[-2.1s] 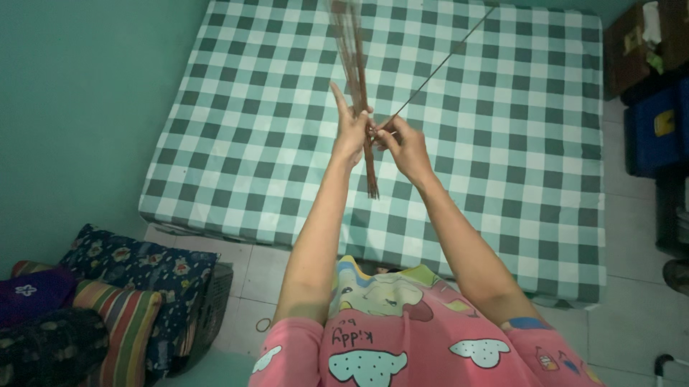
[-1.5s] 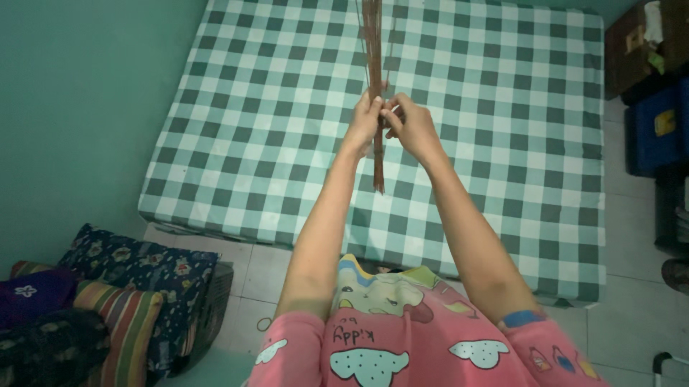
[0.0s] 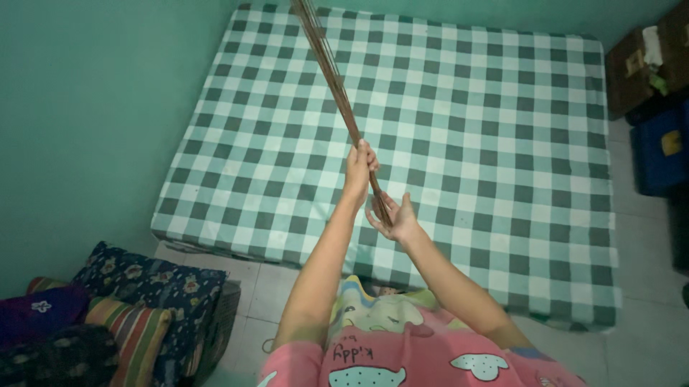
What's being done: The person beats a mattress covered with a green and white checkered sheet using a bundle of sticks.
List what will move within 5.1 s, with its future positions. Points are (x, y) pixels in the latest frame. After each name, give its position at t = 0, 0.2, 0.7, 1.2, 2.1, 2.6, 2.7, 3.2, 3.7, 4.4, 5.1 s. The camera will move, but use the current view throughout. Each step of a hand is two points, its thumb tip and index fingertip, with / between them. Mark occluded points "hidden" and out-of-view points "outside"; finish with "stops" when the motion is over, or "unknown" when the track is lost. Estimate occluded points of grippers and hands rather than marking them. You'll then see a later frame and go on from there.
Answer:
bundle of thin brown sticks: (344, 108) (334, 106) (338, 114) (391, 138) (368, 131) (335, 164) (342, 133) (320, 140) (299, 150) (286, 123) (243, 73)
left hand: (361, 140)/(369, 151) (356, 145)/(364, 157) (356, 158)/(367, 162) (363, 184)/(352, 173) (344, 204)/(335, 197) (334, 201)/(326, 194) (330, 198)/(321, 192) (298, 183)/(292, 176) (273, 176)/(270, 170) (269, 175)/(265, 169) (246, 183)/(243, 177)
right hand: (409, 194)/(382, 194) (404, 197)/(384, 198) (363, 191)/(360, 196) (406, 163)/(408, 171) (385, 177)/(386, 185) (363, 191)/(366, 200) (363, 176)/(364, 184) (334, 166)/(339, 171) (316, 165)/(321, 177) (297, 162)/(300, 175) (255, 137)/(258, 147)

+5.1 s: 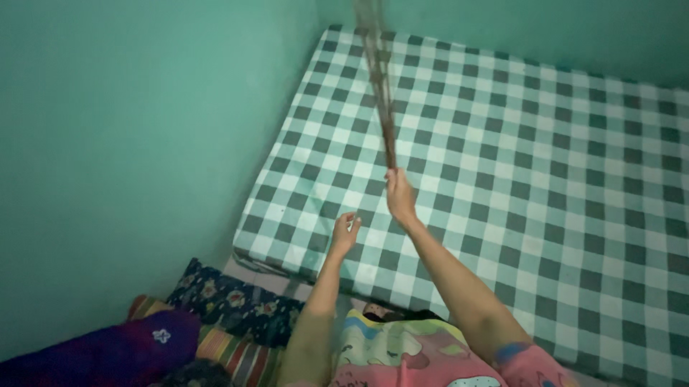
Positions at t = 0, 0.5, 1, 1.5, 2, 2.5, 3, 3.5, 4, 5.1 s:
bundle of thin brown sticks: (384, 108) (387, 123) (315, 144) (308, 157) (310, 205) (338, 199) (505, 209) (544, 227) (543, 225) (565, 222)
left hand: (362, 215)/(355, 207) (346, 223)/(340, 215) (330, 221)/(324, 215) (324, 220)/(319, 213) (333, 215)/(330, 211) (360, 214)/(357, 209) (400, 219)/(399, 213) (447, 227)/(445, 222) (480, 236)/(479, 230) (516, 249)/(515, 242)
right hand: (389, 174)/(386, 182) (385, 172)/(379, 183) (336, 191)/(338, 188) (328, 197)/(332, 200) (342, 221)/(349, 228) (372, 217)/(375, 224) (486, 228)/(486, 233) (523, 245)/(521, 250) (537, 249)/(532, 253) (558, 268)/(558, 271)

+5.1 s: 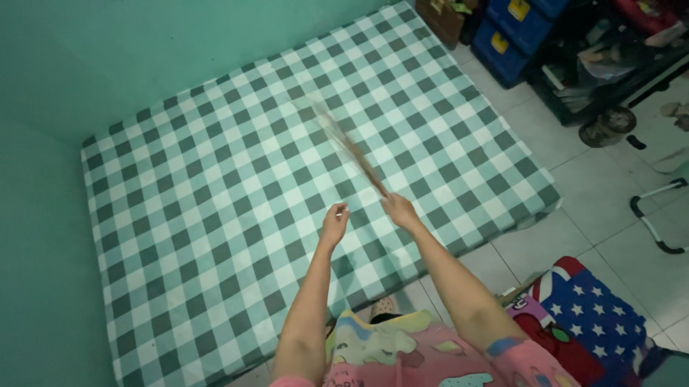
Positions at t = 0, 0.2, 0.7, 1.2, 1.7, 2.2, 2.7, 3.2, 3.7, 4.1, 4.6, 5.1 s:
bundle of thin brown sticks: (361, 161) (450, 155) (431, 162) (400, 180) (365, 172) (368, 169) (389, 163) (405, 135) (505, 110) (533, 157) (518, 158) (485, 180)
left hand: (348, 207)/(346, 201) (345, 207)/(343, 202) (344, 206)/(342, 200) (341, 206)/(340, 201) (337, 208)/(337, 203) (343, 205)/(343, 200) (357, 202)/(357, 197) (383, 193)/(383, 188) (400, 185)/(399, 180) (398, 186)/(397, 181) (400, 185)/(398, 181) (404, 187)/(404, 184)
right hand: (382, 197)/(387, 197) (429, 187)/(430, 190) (415, 189)/(416, 193) (399, 205)/(400, 214) (382, 204)/(384, 206) (376, 203)/(375, 206) (399, 198)/(400, 201) (421, 183)/(423, 186) (479, 168)/(482, 169) (496, 186)/(500, 183) (490, 183)/(488, 184) (476, 187)/(474, 193)

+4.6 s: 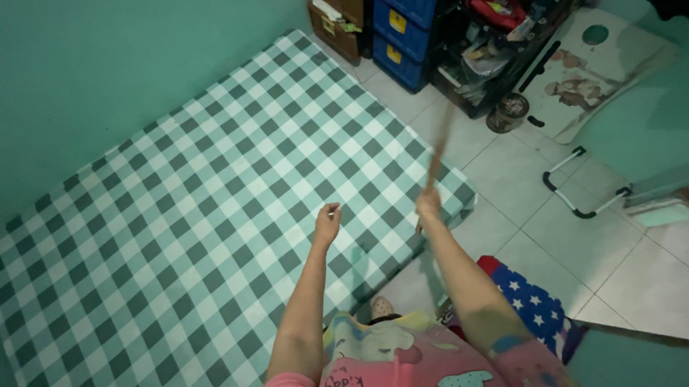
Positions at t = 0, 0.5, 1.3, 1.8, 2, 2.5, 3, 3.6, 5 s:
bundle of thin brown sticks: (437, 158) (415, 184) (476, 162) (472, 185) (434, 145) (477, 161) (423, 181) (400, 170) (393, 126)
left hand: (339, 207)/(337, 202) (344, 207)/(343, 204) (341, 213)/(339, 209) (338, 217)/(336, 212) (336, 218)/(335, 214) (335, 219)/(333, 215) (328, 212)/(326, 207) (333, 205)/(330, 200) (340, 192)/(338, 188)
right hand: (419, 185)/(419, 186) (408, 192)/(408, 198) (450, 186)/(449, 192) (448, 203)/(450, 199) (423, 193)/(426, 193) (446, 194)/(452, 195) (415, 197)/(415, 199) (396, 194)/(399, 197) (403, 167)/(406, 168)

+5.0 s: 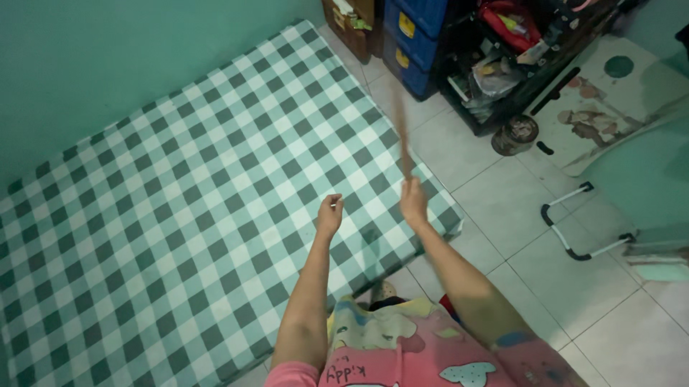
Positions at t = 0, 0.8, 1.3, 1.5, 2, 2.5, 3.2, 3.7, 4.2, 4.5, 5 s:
bundle of thin brown sticks: (404, 140) (400, 161) (361, 162) (352, 171) (429, 161) (426, 183) (473, 231) (362, 210) (400, 198) (384, 218) (394, 158)
left hand: (341, 197)/(339, 194) (344, 210)/(341, 206) (360, 208)/(359, 206) (365, 210)/(364, 208) (360, 213)/(359, 213) (359, 215)/(358, 214) (369, 212)/(368, 210) (372, 218)/(371, 216) (369, 223)/(368, 221) (373, 222)/(372, 220) (364, 220)/(364, 218)
right hand: (407, 182)/(411, 183) (403, 194)/(409, 196) (381, 195)/(382, 196) (375, 203)/(377, 203) (414, 179)/(415, 180) (414, 192)/(413, 195) (441, 234)/(441, 238) (394, 217)/(393, 220) (412, 219)/(411, 219) (401, 229)/(399, 232) (398, 185)/(399, 185)

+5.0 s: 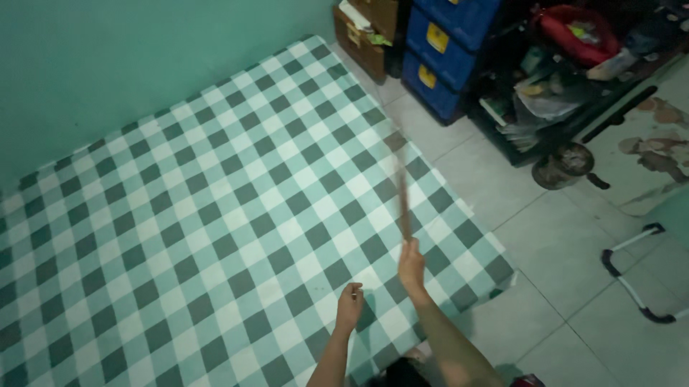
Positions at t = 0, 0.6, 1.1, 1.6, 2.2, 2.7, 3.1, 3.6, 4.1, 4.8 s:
bundle of thin brown sticks: (404, 204) (379, 210) (455, 201) (325, 182) (263, 178) (224, 195) (215, 200) (211, 195) (204, 201) (218, 187)
left hand: (360, 287)/(361, 282) (341, 284)/(340, 281) (331, 293)/(331, 289) (320, 255)/(321, 250) (269, 211)/(266, 216) (233, 231)/(226, 238) (231, 233)/(221, 240) (251, 248)/(239, 245) (226, 240)/(227, 249) (250, 241)/(236, 241)
right hand: (407, 241)/(409, 240) (381, 243)/(384, 239) (421, 234)/(417, 229) (335, 225)/(333, 225) (288, 242)/(279, 236) (264, 250)/(246, 249) (246, 240)/(233, 242) (235, 235)/(220, 234) (220, 234)/(207, 232) (231, 231)/(218, 217)

